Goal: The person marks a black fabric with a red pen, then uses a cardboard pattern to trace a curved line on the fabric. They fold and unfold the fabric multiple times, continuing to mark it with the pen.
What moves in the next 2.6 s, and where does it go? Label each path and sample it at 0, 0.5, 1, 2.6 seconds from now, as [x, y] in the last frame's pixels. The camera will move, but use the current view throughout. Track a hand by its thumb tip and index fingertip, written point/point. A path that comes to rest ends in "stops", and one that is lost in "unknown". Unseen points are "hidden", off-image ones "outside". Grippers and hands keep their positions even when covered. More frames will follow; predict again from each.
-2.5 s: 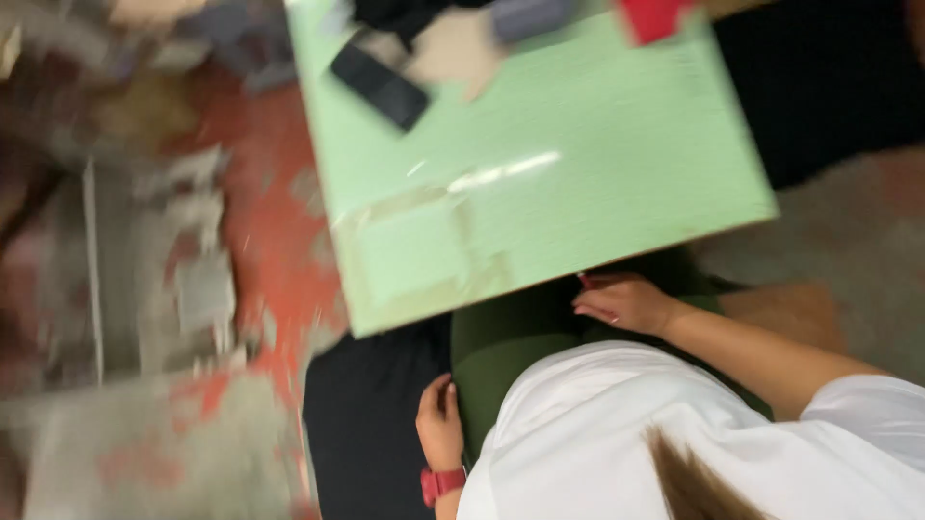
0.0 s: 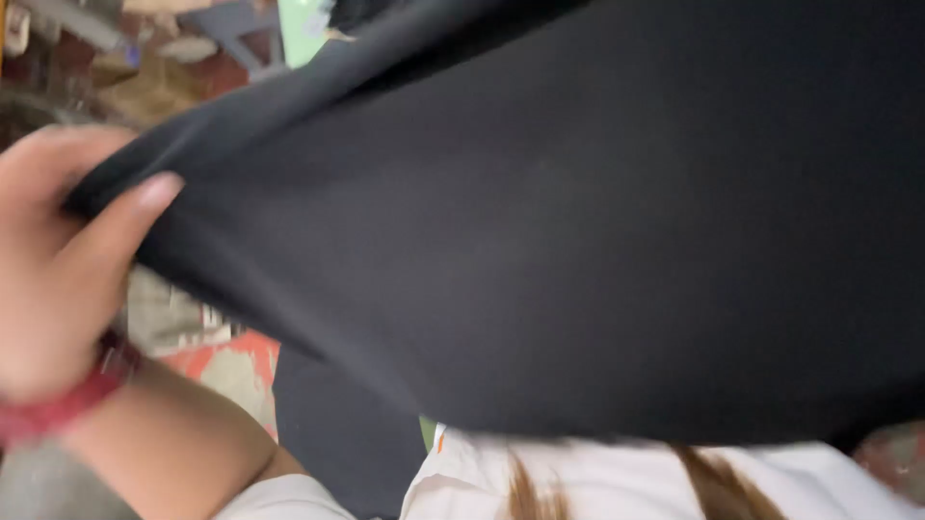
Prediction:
black fabric piece: [549, 231] [463, 219] [480, 207] [518, 259]
red pen: hidden [647, 160] [607, 151] hidden
left hand: [174, 185]/[154, 169] [423, 259]/[396, 221] [408, 241]/[390, 204] [191, 431]/[210, 397]

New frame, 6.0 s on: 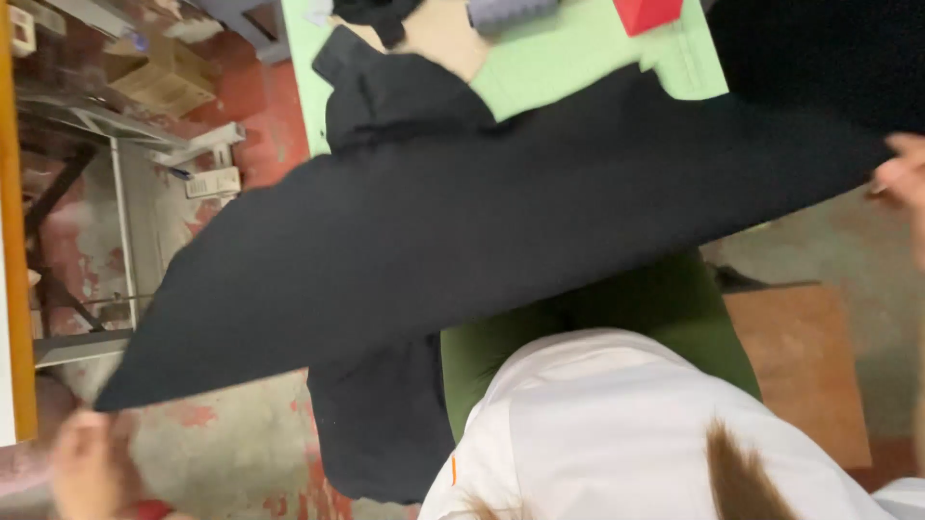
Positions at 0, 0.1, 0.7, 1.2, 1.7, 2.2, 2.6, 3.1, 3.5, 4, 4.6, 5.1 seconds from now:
black fabric piece: [491, 224] [491, 233] [538, 210] [568, 215] [573, 212] [549, 210] [538, 218] [527, 216] [540, 221] [551, 217] [556, 212] [566, 212]
red pen: hidden [876, 206] [806, 90] [691, 67] [709, 63] [743, 89] [681, 75] [678, 58] [670, 63] [679, 58] [682, 57] [668, 74]
left hand: [126, 416]/[100, 417] [188, 418]/[172, 414] [416, 217]/[424, 210] [620, 110]/[603, 104] [654, 119]/[633, 102] [520, 188]/[505, 183] [504, 178]/[485, 189] [489, 165]/[474, 190] [535, 148]/[517, 131] [619, 120]/[593, 116] [619, 108]/[618, 100] [618, 106]/[616, 106]

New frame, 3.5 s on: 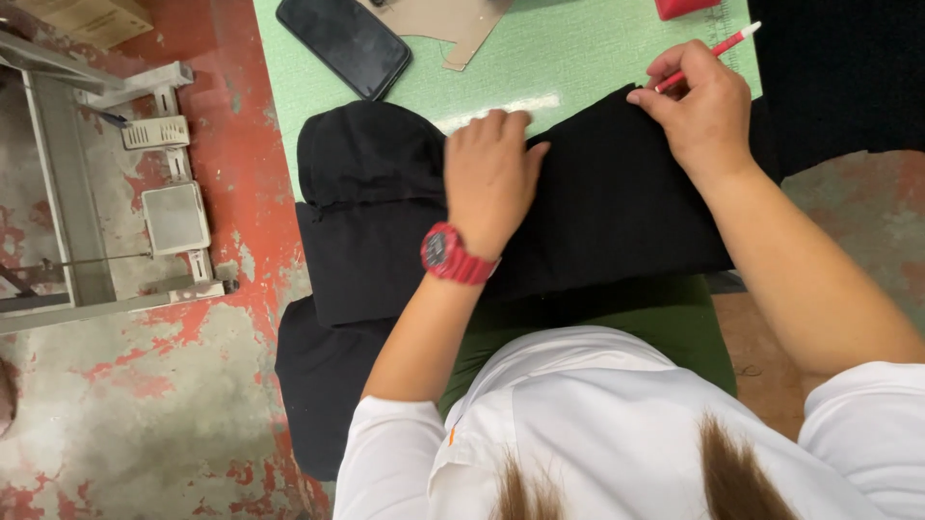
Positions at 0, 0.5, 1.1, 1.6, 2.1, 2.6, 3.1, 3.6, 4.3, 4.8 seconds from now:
black fabric piece: [542, 224] [553, 220] [563, 219] [575, 220] [618, 223] [569, 238] [567, 237] [550, 237] stops
red pen: [701, 59] [715, 56] [721, 57] [701, 74] [906, 159] [914, 104] [855, 127] [790, 113] [833, 103] [805, 98]
left hand: [544, 145]/[526, 124] [640, 120]/[608, 111] [644, 109]/[642, 98] [646, 108]/[641, 106] [672, 141]/[671, 140] [530, 155]/[522, 163] [530, 162]/[522, 168] stops
right hand: [630, 96]/[654, 78] [634, 92]/[663, 76] [640, 97]/[673, 65] [641, 127]/[671, 96] [838, 231]/[902, 198] [798, 121]/[843, 131] [761, 153]/[791, 149] [719, 142]/[735, 132] [741, 115]/[759, 120] [729, 108]/[745, 109]

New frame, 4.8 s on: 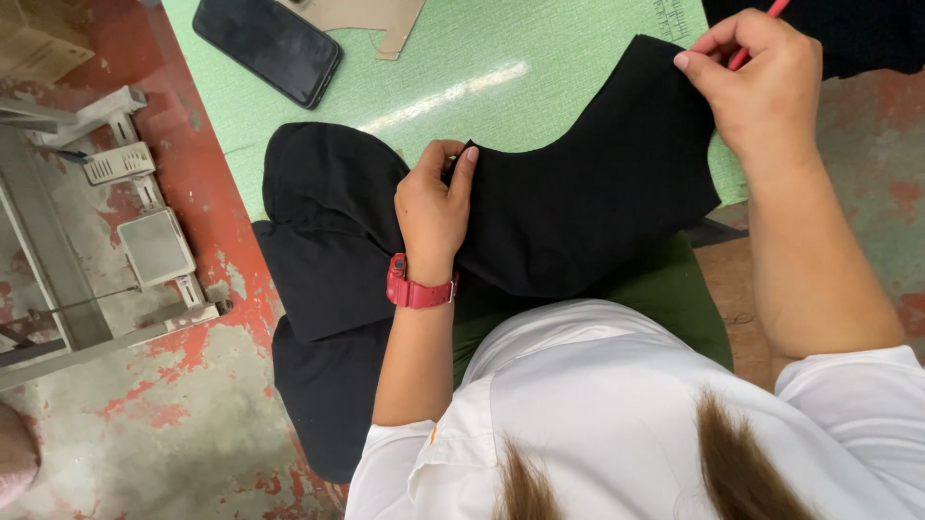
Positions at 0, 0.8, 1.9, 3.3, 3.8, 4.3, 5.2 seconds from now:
black fabric piece: [506, 217] [512, 214] [508, 218] [472, 259] [124, 519] [366, 379] [497, 196]
red pen: [756, 35] [719, 39] [677, 20] outside hidden hidden hidden
left hand: [470, 151]/[466, 157] [473, 150]/[468, 156] [470, 151]/[465, 157] [396, 216]/[390, 201] outside [228, 409]/[261, 392] [460, 92]/[449, 99]
right hand: [679, 57]/[696, 55] [668, 44]/[680, 36] [635, 33]/[644, 17] outside unknown

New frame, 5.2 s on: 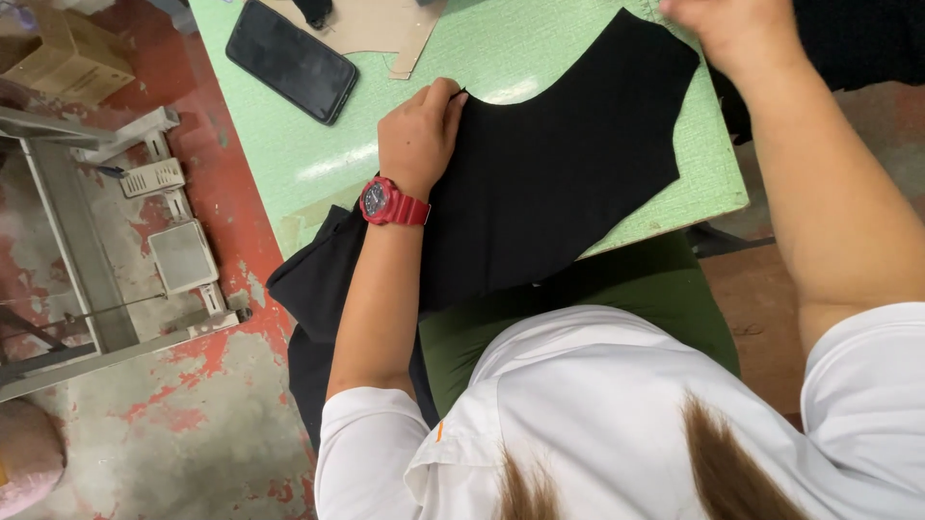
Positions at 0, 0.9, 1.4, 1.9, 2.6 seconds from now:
black fabric piece: [499, 195] [481, 217] [456, 211] [451, 211] [467, 199]
left hand: [461, 95]/[451, 102] [447, 98]/[435, 78] [342, 337]/[290, 302] [275, 369]/[274, 348] [269, 294]/[259, 263]
right hand: [663, 4]/outside [490, 146]/[456, 122] [488, 142]/[459, 123] [490, 145]/[462, 128] [490, 148]/[463, 132]

